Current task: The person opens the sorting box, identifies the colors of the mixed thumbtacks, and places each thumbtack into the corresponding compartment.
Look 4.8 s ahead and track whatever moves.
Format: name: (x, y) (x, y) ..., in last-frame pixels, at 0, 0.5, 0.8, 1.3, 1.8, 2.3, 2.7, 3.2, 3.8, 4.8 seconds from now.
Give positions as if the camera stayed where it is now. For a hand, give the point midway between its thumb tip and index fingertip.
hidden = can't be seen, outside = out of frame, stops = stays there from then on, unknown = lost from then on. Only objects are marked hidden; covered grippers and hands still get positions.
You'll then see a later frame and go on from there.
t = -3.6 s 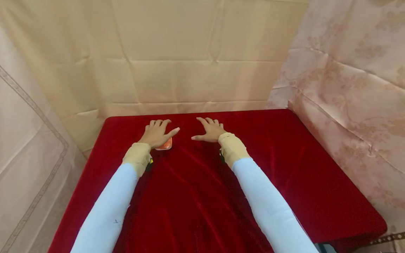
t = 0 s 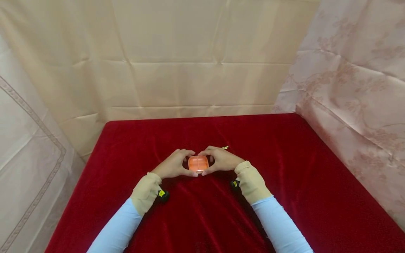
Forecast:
left hand: (197, 164) (196, 169) stops

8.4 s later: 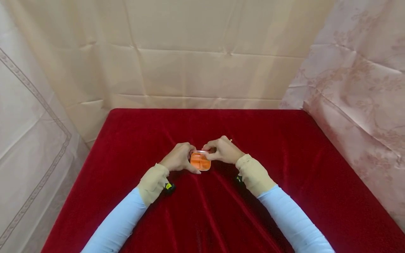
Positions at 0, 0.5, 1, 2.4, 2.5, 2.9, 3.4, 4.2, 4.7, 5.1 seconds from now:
right hand: (204, 157) (205, 146) (205, 142) (233, 146) (234, 146) (235, 145) (233, 144) stops

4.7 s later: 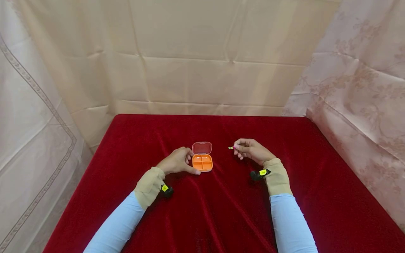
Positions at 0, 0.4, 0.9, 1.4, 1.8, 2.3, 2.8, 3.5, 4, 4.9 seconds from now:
pink thumbtack: (235, 146) (234, 146) (234, 147) (233, 148) (232, 148) (229, 147) (225, 149) (223, 148) (222, 149) (216, 150)
right hand: (235, 147) (235, 148) (233, 149) (233, 149) (232, 149) (230, 149) (226, 150) (224, 150) (223, 150) (217, 151)

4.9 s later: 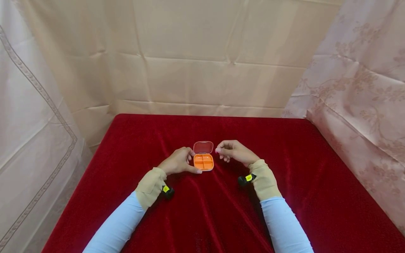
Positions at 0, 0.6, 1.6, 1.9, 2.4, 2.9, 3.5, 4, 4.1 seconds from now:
pink thumbtack: (216, 150) (214, 152) (210, 153) (209, 154) (206, 156) (203, 156) (201, 159) hidden hidden
right hand: (218, 151) (214, 152) (213, 154) (211, 155) (208, 157) (205, 157) (202, 159) (210, 155) (218, 151)

